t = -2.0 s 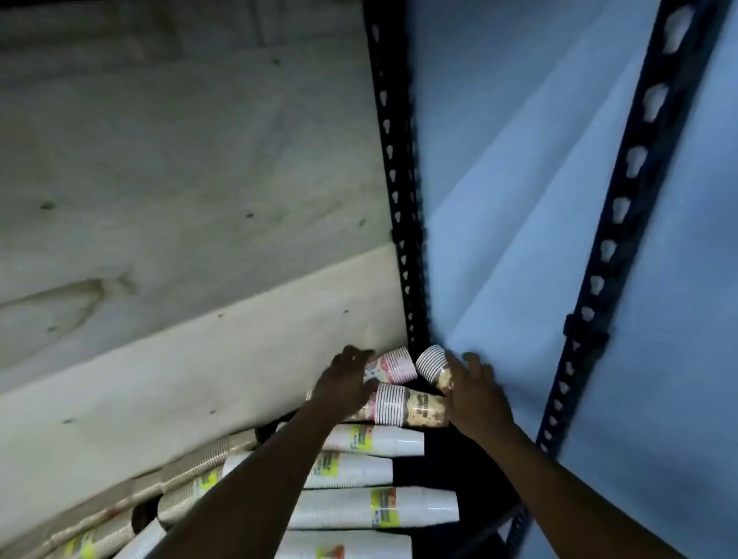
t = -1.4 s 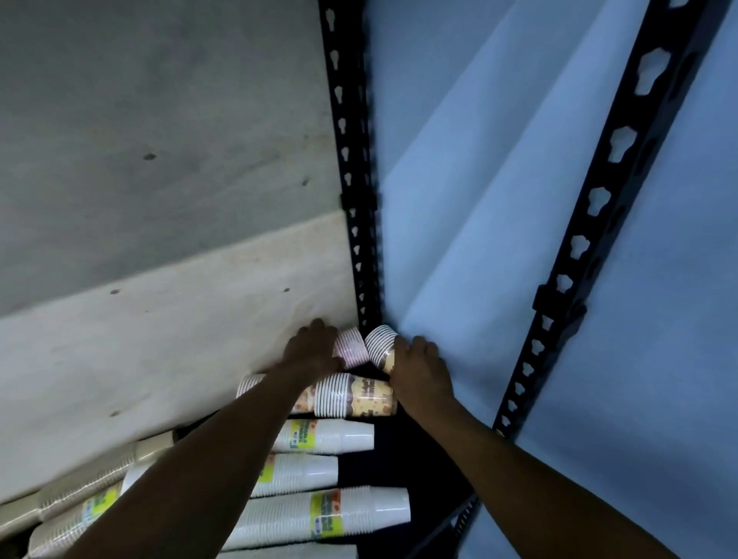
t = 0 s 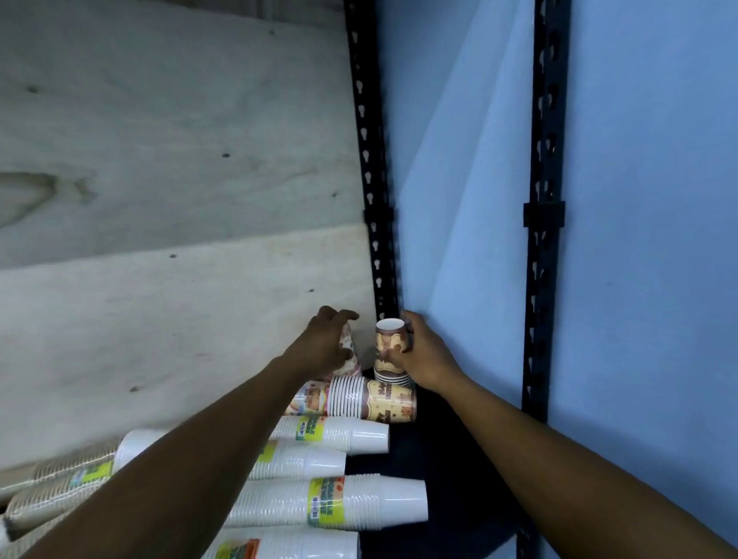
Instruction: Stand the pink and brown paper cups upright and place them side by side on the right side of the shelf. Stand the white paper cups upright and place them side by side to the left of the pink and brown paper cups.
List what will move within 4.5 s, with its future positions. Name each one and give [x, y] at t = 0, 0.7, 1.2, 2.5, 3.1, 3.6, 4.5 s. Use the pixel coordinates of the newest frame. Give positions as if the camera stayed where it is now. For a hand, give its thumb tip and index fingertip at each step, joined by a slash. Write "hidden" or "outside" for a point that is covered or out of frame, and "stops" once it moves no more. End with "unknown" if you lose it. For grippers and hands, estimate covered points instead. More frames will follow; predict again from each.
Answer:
pink printed paper cup stack: [347, 352] [328, 352] stops
brown printed paper cup stack: [391, 349] [375, 371] stops
pink printed paper cup stack: [316, 398] [311, 398] [320, 395] [352, 376] [348, 387] stops
brown printed paper cup stack: [382, 400] [379, 399] [380, 398] [408, 389] [404, 411] stops
white cup stack: [326, 432] [326, 432] [326, 432] [326, 432] [326, 432] [308, 429] [280, 351]
white cup stack: [277, 458] [277, 458] [277, 458] [277, 458] [277, 458] [250, 461] [167, 357]
left hand: [349, 356]/[352, 316] [296, 410]/[306, 375] [306, 403]/[326, 372] [359, 380]/[343, 353] [288, 428]/[288, 401] [228, 471]/[261, 426] [183, 369]/[171, 332]
right hand: [381, 354]/[397, 318] [393, 402]/[403, 373] [390, 413]/[400, 386] [395, 370]/[405, 339] [360, 394]/[361, 365] [348, 443]/[349, 412] [281, 295]/[302, 259]

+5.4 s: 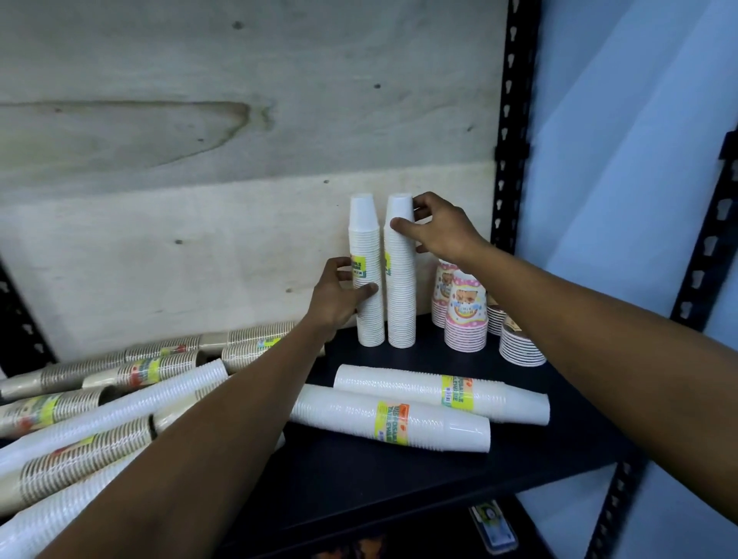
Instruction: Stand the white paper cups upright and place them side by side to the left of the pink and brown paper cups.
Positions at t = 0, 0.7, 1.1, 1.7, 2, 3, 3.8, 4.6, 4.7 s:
white cup stack: [367, 271] [363, 203] stops
white cup stack: [444, 393] [444, 393] [445, 390] [481, 322] [476, 287] [447, 308] [446, 302] stops
white cup stack: [386, 420] [386, 420] [388, 420] [391, 357] [345, 284] [354, 300] [343, 299] stops
white cup stack: [110, 417] [110, 417] [110, 417] [110, 417] [110, 417] [110, 417] [110, 417] [120, 409] [125, 405]
white cup stack: [58, 507] [58, 507] [58, 507] [58, 507] [58, 507] [58, 507] [58, 507] [47, 530] [58, 521]
left hand: [375, 285]/[352, 263] [400, 391]/[389, 381] [389, 449]/[402, 384] [383, 395]/[383, 340] [362, 295]/[334, 264] [371, 310]/[343, 282] [178, 393]/[169, 392] [14, 451]/[30, 425] [18, 450]/[33, 417]
right hand: [394, 221]/[408, 207] [452, 333]/[453, 321] [508, 424]/[483, 379] [499, 338]/[496, 299] [504, 249]/[517, 202] [450, 250]/[457, 229] [295, 344]/[300, 335] [113, 488]/[106, 453] [126, 487]/[105, 454]

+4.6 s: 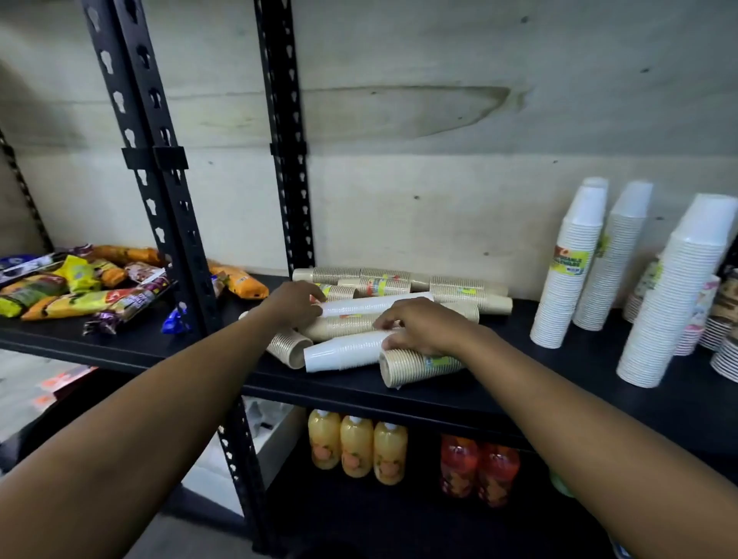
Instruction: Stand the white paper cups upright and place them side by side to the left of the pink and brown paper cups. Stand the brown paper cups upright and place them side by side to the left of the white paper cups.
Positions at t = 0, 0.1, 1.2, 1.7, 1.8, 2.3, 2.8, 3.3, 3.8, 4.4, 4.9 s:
white cup stack: [363, 305] [364, 305] [382, 260] [486, 218] [511, 235] [567, 276] [577, 286] [582, 269] stops
white cup stack: [363, 349] [365, 348] [469, 251] [611, 249] [627, 264] [642, 287] [642, 304] [639, 290] stops
plain brown paper cup stack: [421, 365] [421, 365] [421, 365] [421, 365] [421, 365] [421, 365] [421, 365] [421, 365] [423, 351] [435, 355] [543, 328]
plain brown paper cup stack: [459, 311] [459, 311] [459, 311] [459, 311] [459, 311] [459, 311] [459, 311] [459, 311] [446, 321] [450, 320] [488, 304]
left hand: [320, 308]/[323, 297] [320, 308]/[323, 293] [371, 230]/[355, 227] [496, 165]/[473, 149] [524, 178]/[501, 160] [590, 224]/[567, 200] [599, 237]/[575, 219] [537, 247]/[519, 240] [428, 324]/[420, 308] [431, 328]/[429, 309] [483, 285]/[474, 260]
right hand: [382, 345]/[375, 325] [386, 348]/[372, 325] [471, 265]/[479, 241] [596, 260]/[618, 230] [608, 272]/[633, 242] [621, 296]/[651, 265] [626, 313]/[648, 289] [613, 307]/[633, 311] [457, 358]/[455, 319] [461, 370]/[457, 334] [547, 325]/[566, 276]

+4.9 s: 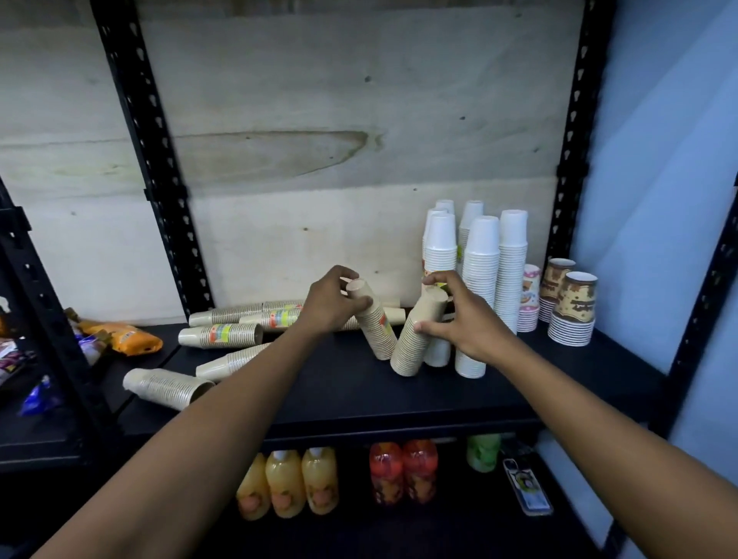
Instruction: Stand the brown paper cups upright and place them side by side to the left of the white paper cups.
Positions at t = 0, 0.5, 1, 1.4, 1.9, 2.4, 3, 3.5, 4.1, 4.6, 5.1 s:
plain brown paper cup stack: [417, 332] [432, 343] stops
plain brown paper cup stack: [372, 319] [397, 318] [403, 318] [394, 311] stops
plain brown paper cup stack: [386, 317] [386, 317] [386, 317] [386, 317] [386, 317] [347, 313] [338, 316] [335, 286] [366, 298] [364, 295] [361, 292]
plain brown paper cup stack: hidden hidden hidden hidden hidden [356, 297] [344, 288] [310, 263] [329, 282] [322, 280] [302, 277]
left hand: [368, 303]/[358, 282] [399, 299]/[387, 278] [401, 303]/[393, 281] [373, 307]/[365, 297] [326, 294]/[326, 285] [346, 304]/[353, 291] [341, 298]/[345, 277] [325, 295]/[327, 273] [350, 312]/[342, 291] [344, 308]/[335, 289] [272, 317]/[268, 313]
right hand: [417, 329]/[424, 286] [422, 333]/[438, 292] [420, 330]/[432, 287] [425, 296]/[433, 275] [349, 319]/[345, 296] [366, 325]/[362, 303] [358, 325]/[353, 305] [347, 291]/[345, 268] [358, 296]/[377, 272] [354, 280]/[369, 251] [293, 299]/[315, 288]

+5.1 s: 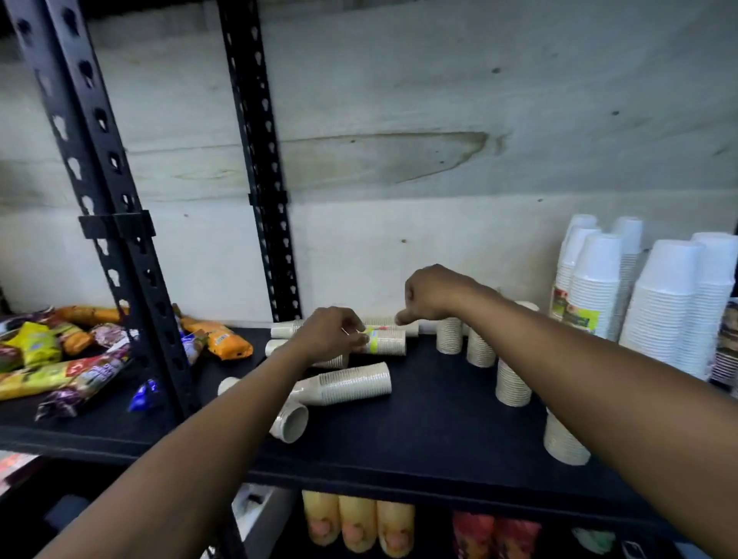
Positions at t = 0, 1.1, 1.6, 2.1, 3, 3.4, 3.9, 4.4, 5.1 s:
plain brown paper cup stack: [343, 385] [323, 391] [425, 366] [466, 364] [462, 370] [464, 358] stops
plain brown paper cup stack: [274, 413] [268, 425] [351, 352] [429, 336] [434, 334] stops
plain brown paper cup stack: [302, 353] [302, 353] [302, 353] [302, 353] [302, 353] [309, 355] [315, 354] [317, 351] [268, 383]
plain brown paper cup stack: [375, 341] [375, 341] [375, 341] [375, 341] [375, 341] [375, 341] [348, 340] [347, 342] [297, 348]
left hand: [366, 337]/[361, 332] [281, 386]/[251, 385] [369, 356]/[330, 305] [443, 347]/[413, 312] [416, 355]/[393, 330] [325, 360]/[310, 356] [299, 336]/[271, 340] [309, 334]/[285, 326] [273, 377]/[261, 323]
right hand: [393, 322]/[417, 310] [335, 404]/[325, 366] [417, 379]/[434, 344] [455, 372]/[480, 341] [466, 363]/[487, 347] [383, 370]/[389, 353] [363, 348]/[357, 321] [366, 346]/[359, 332] [290, 354]/[307, 330]

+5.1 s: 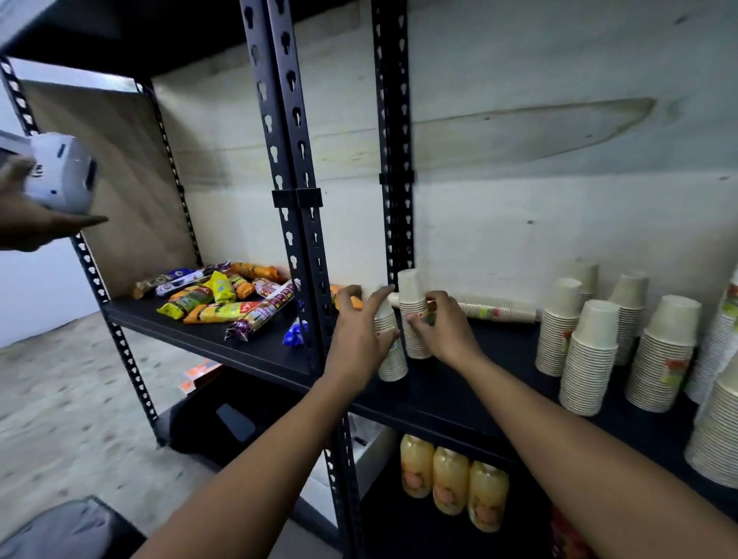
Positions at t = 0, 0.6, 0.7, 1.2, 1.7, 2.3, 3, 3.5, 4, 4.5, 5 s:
plain brown paper cup stack: [387, 340] [374, 340] [375, 341] [375, 346] [390, 316] stops
plain brown paper cup stack: [414, 313] [385, 315] [386, 315] [397, 305] stops
plain brown paper cup stack: [436, 302] [436, 302] [436, 302] [436, 302] [436, 302] [424, 301] [424, 299] [424, 298] [443, 283] [414, 292] [406, 305]
plain brown paper cup stack: [498, 310] [498, 310] [498, 310] [498, 310] [498, 310] [485, 307] [485, 308] [487, 308] [471, 298] [437, 284] [423, 292]
left hand: [396, 334]/[390, 286] [385, 349]/[381, 289] [386, 348]/[375, 287] [386, 332]/[370, 288] [459, 326]/[441, 317] [434, 294]/[419, 287] unknown
right hand: [408, 318]/[424, 299] [383, 330]/[390, 311] [384, 334]/[392, 316] [415, 338]/[423, 319] [469, 312]/[478, 297] [491, 322]/[496, 294] [495, 321]/[499, 298] [494, 330]/[498, 304] [468, 283]/[482, 263] [424, 261]/[432, 239] [409, 278]/[417, 259]

